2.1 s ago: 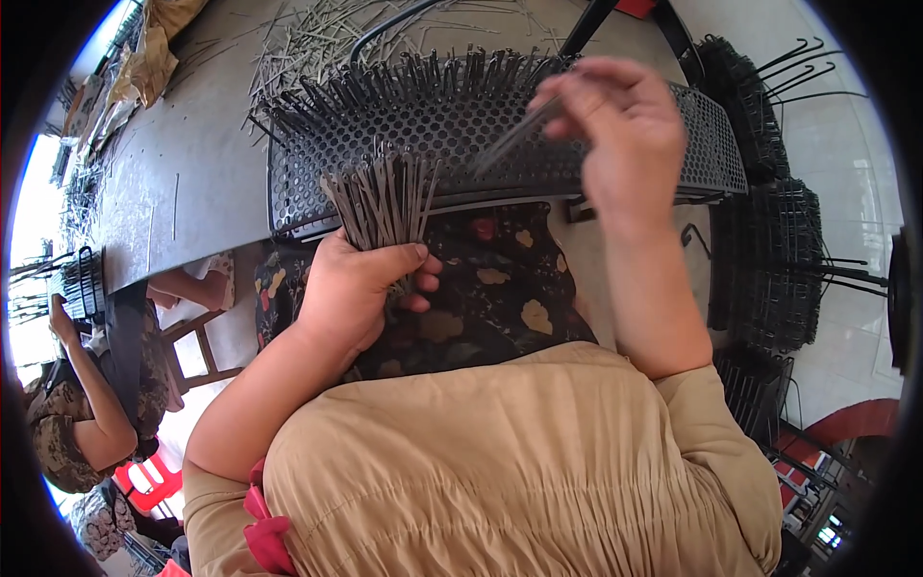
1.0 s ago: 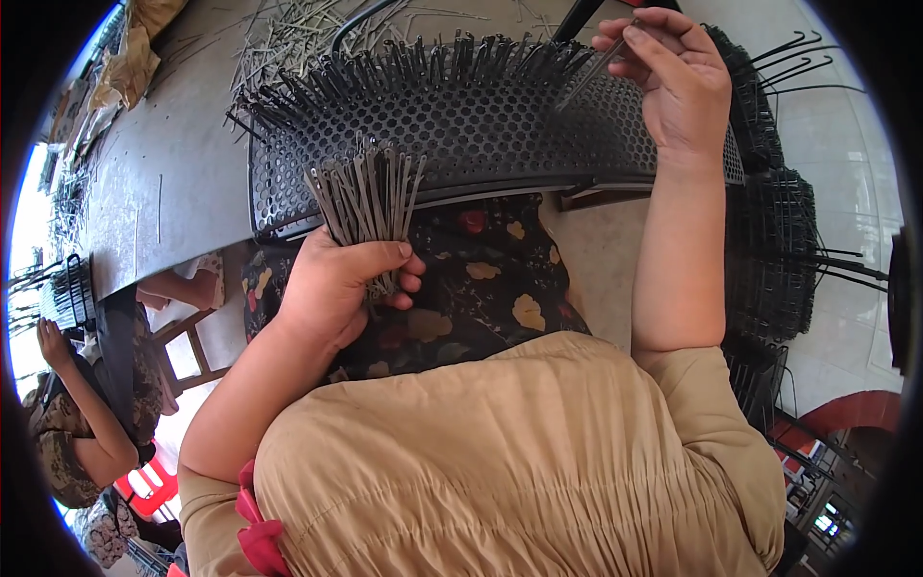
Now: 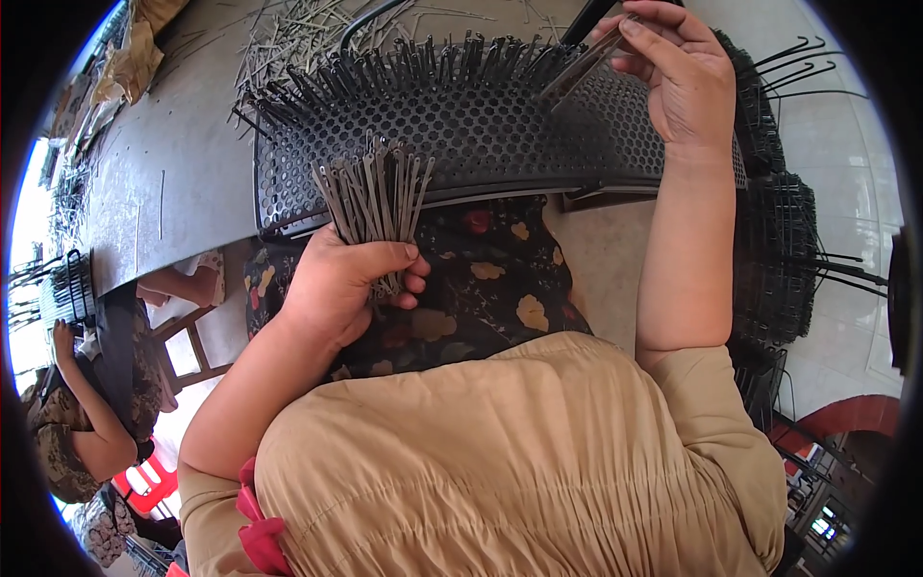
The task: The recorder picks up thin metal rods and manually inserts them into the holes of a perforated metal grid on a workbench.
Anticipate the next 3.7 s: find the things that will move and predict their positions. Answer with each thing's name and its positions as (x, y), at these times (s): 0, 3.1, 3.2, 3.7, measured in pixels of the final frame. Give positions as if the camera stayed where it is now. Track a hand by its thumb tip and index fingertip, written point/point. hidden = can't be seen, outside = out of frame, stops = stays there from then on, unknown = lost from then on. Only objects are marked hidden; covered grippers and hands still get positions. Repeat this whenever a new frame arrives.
small bunch of thin metal rods: (581, 68) (536, 64) stops
right hand: (631, 15)/(634, 4) (548, 33)/(540, 20) (556, 34)/(545, 21) (563, 40)/(557, 29)

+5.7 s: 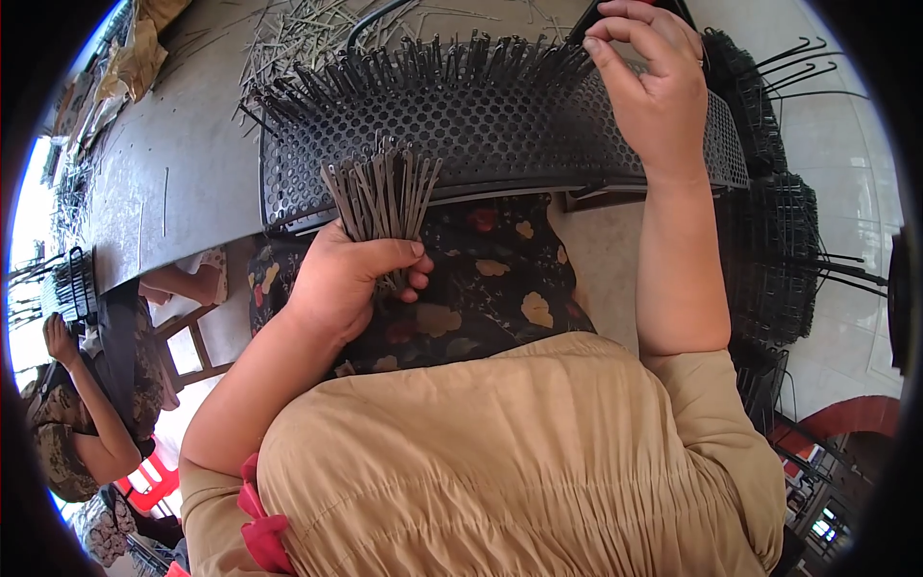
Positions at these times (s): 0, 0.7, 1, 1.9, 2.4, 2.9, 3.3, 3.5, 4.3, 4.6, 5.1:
large bundle of thin metal rods: (384, 212) (377, 213) (382, 214) (400, 220) (384, 213) (376, 214) (377, 211) (376, 209) (379, 212) stops
small bunch of thin metal rods: hidden hidden hidden hidden (468, 199) (625, 73) (599, 74) (585, 72) (585, 66) (550, 71) (555, 70)
left hand: (413, 246)/(415, 237) (414, 244)/(415, 239) (415, 248)/(416, 242) (439, 255)/(437, 246) (430, 249)/(432, 234) (416, 246)/(419, 239) stops
right hand: (600, 37)/(611, 34) (588, 30)/(598, 22) (569, 60)/(551, 39) (479, 165)/(474, 127) (472, 175)/(468, 149) (671, 60)/(675, 51) (639, 64)/(643, 54) (612, 65)/(615, 55) (597, 48)/(594, 37) (565, 75)/(580, 58) (572, 61)/(575, 53)

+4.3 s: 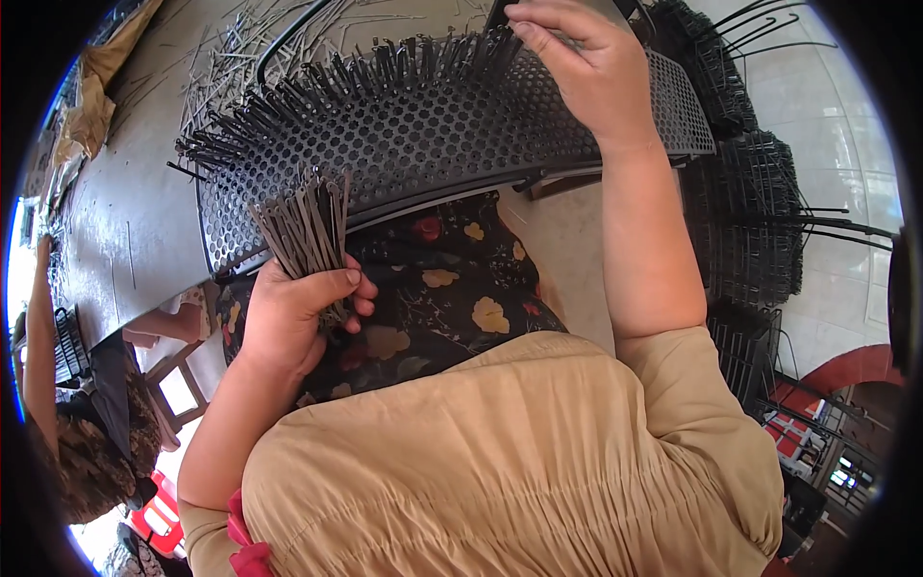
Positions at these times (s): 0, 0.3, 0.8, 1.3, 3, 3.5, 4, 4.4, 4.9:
large bundle of thin metal rods: (310, 244) (311, 245) (315, 249) hidden (314, 247) (320, 244) (322, 316) (329, 350) (339, 388)
small bunch of thin metal rods: (505, 50) (454, 65) (465, 62) (466, 65) (486, 36) (467, 56) hidden hidden hidden
right hand: (515, 28)/(512, 17) (474, 66)/(483, 44) (484, 49)/(483, 40) (481, 50)/(486, 43) outside (485, 39)/(487, 25) (283, 337)/(253, 300) (258, 453)/(237, 447) (335, 494)/(338, 483)

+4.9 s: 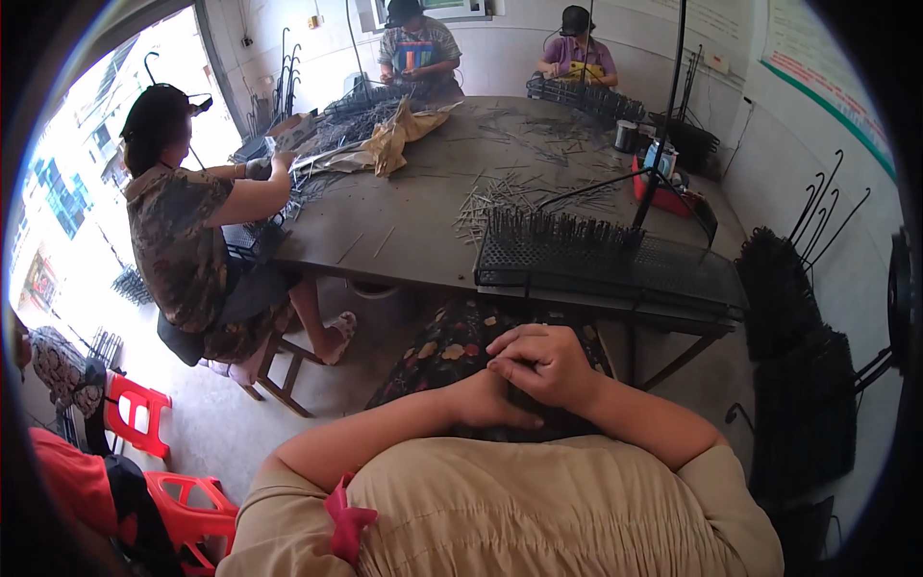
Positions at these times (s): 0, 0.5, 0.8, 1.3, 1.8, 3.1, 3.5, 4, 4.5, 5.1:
large bundle of thin metal rods: (521, 340) (512, 363) (463, 299) (422, 205) (416, 228) (461, 284) (465, 295) (459, 287) (466, 286) (468, 291)
thin metal rod: hidden hidden hidden hidden (436, 207) (514, 219) (492, 218) hidden hidden hidden
thin metal rod: hidden hidden hidden hidden hidden (490, 277) (493, 289) (486, 270) (510, 232) (512, 222)
left hand: (536, 426)/(548, 378) (538, 380)/(529, 360) (488, 324)/(487, 320) (442, 202)/(443, 195) (442, 235)/(443, 226) (480, 301)/(480, 303) (484, 312)/(484, 313) (481, 302)/(479, 301) (486, 304)/(486, 303) (486, 308)/(486, 309)
right hand: (494, 369)/(502, 363) (490, 343)/(493, 342) (455, 296)/(458, 248) (485, 188)/(457, 194) (462, 200)/(445, 208) (524, 206)/(534, 195) (496, 208)/(497, 198) (492, 257)/(491, 249) (528, 211)/(528, 203) (535, 210)/(531, 205)

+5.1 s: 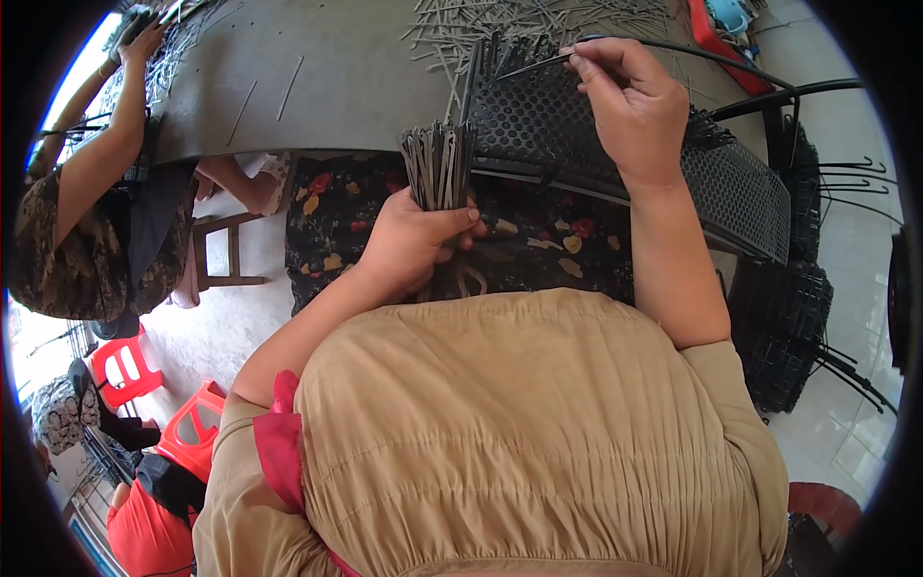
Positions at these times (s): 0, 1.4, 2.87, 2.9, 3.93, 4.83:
large bundle of thin metal rods: (440, 177) (438, 176) (447, 168) (452, 163) (467, 168) (466, 172)
thin metal rod: (532, 66) (505, 59) hidden hidden hidden hidden
small bunch of thin metal rods: hidden hidden hidden hidden (566, 97) (531, 59)
left hand: (473, 212)/(472, 208) (472, 208)/(471, 204) (483, 196)/(480, 184) (487, 194)/(484, 182) (501, 202)/(497, 199) (500, 204)/(494, 201)
right hand: (582, 55)/(577, 45) (527, 52)/(521, 36) (508, 133)/(509, 112) (505, 139)/(507, 118) (615, 67)/(616, 53) (549, 47)/(543, 30)

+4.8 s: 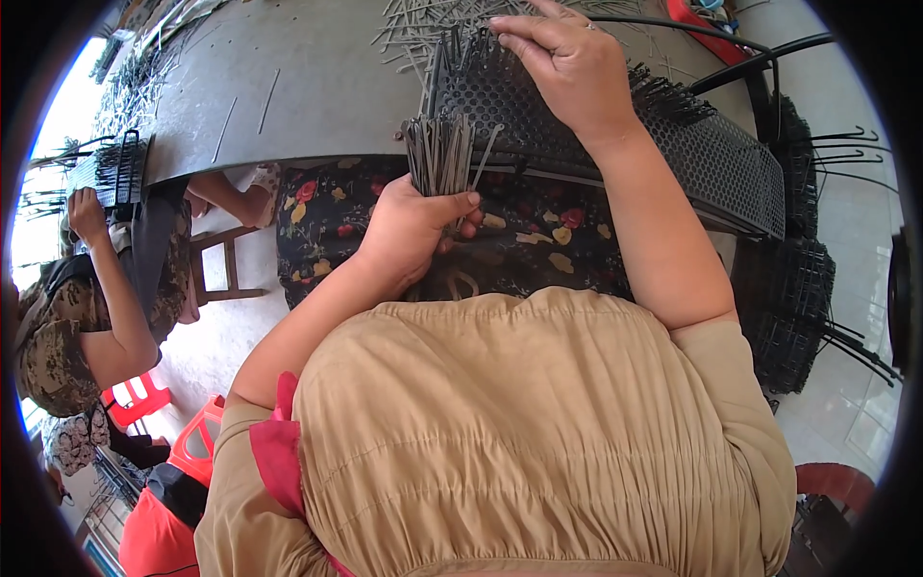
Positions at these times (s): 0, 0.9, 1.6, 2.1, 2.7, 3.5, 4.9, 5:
large bundle of thin metal rods: (440, 167) (437, 162) (452, 161) (445, 156) (449, 157) (454, 159) stops
small bunch of thin metal rods: (492, 48) (522, 62) (550, 50) hidden hidden hidden hidden hidden
small bunch of thin metal rods: hidden hidden hidden hidden (497, 169) (601, 59) (559, 66) hidden
left hand: (476, 197)/(470, 194) (476, 190)/(472, 189) (483, 189)/(482, 175) (477, 186)/(477, 176) (484, 185)/(489, 172) (480, 186)/(482, 185) stops
right hand: (508, 33)/(500, 18) (536, 60)/(527, 42) (569, 27)/(585, 21) (506, 111)/(508, 86) (502, 136)/(504, 121) (638, 52)/(645, 43) (573, 51)/(570, 32) (571, 55)/(568, 32)

